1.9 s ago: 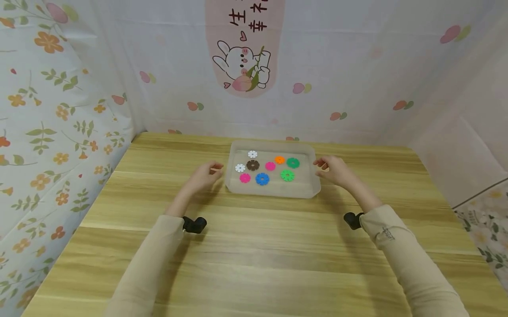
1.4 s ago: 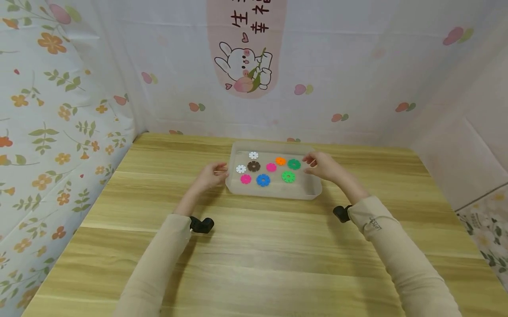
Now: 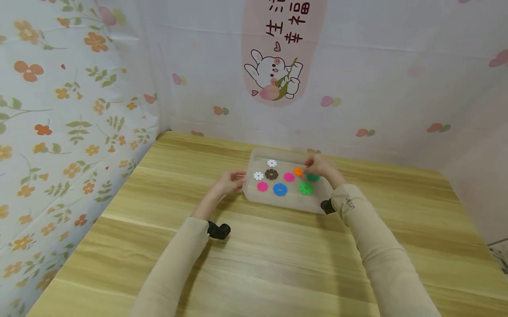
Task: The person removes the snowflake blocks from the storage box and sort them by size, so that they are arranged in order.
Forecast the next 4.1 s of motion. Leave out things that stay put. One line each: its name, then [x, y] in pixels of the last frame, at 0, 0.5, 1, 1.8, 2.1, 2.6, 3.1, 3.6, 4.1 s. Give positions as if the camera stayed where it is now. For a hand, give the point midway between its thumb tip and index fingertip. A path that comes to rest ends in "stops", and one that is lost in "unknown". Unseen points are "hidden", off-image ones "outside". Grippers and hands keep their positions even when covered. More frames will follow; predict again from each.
orange snowflake block: [298, 172] [297, 172] [298, 169] [304, 173] [304, 175] [304, 177] [302, 181] [296, 183] [290, 186]
right hand: [306, 169] [303, 171] [301, 173] [308, 171] [309, 173] [309, 176] [306, 180] [301, 182] [294, 186]

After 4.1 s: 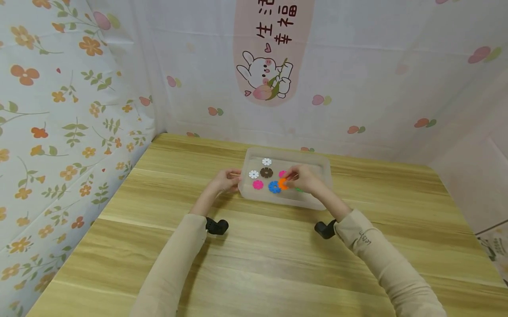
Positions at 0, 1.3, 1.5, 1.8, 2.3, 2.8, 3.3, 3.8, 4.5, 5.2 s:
orange snowflake block: [283, 183] [248, 211] [248, 215] stops
right hand: [287, 183] [253, 209] [253, 213] [253, 214] [253, 213] [254, 210] [256, 203] [259, 190] [262, 180] [260, 181]

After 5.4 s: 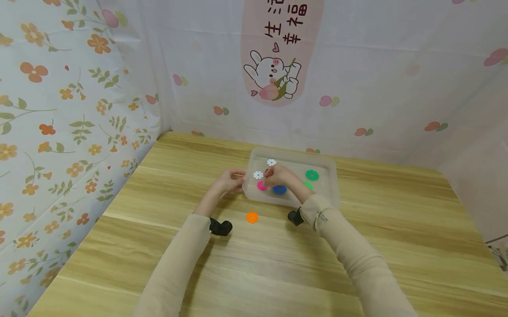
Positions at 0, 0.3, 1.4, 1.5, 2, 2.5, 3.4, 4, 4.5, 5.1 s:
pink snowflake block: [262, 186] [262, 186] [262, 186] [262, 185] [266, 183] [270, 187] [268, 206] [269, 219] stops
right hand: [265, 182] [267, 183] [267, 184] [267, 184] [269, 182] [272, 186] [271, 207] [270, 219] stops

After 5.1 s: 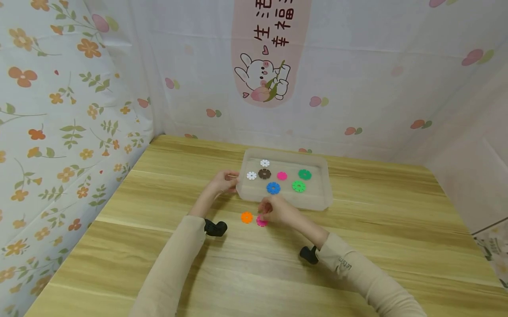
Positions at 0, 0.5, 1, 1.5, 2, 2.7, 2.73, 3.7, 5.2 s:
right hand: [262, 216] [267, 199] [275, 187] [282, 180] [287, 173] stops

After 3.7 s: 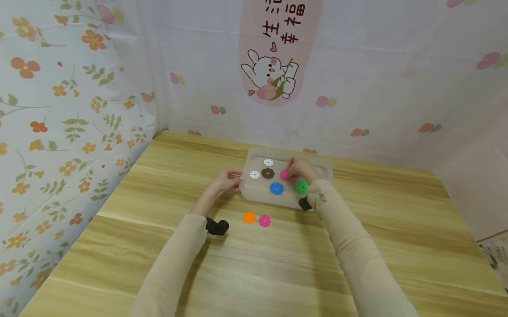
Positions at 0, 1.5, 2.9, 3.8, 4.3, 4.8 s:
pink snowflake block: hidden [284, 184] [280, 205] [285, 220] stops

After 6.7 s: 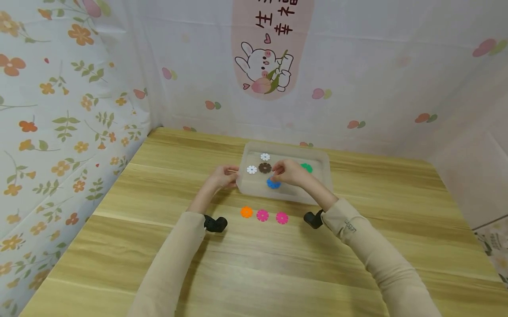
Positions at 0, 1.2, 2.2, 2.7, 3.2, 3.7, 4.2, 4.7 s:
white snowflake block: [252, 169] [252, 169] [252, 169] [249, 170] [252, 167] [260, 169] [272, 174] [282, 178]
right hand: [274, 176] [265, 169] [255, 169] [256, 172] [257, 168] [262, 169] [275, 171] [284, 176]

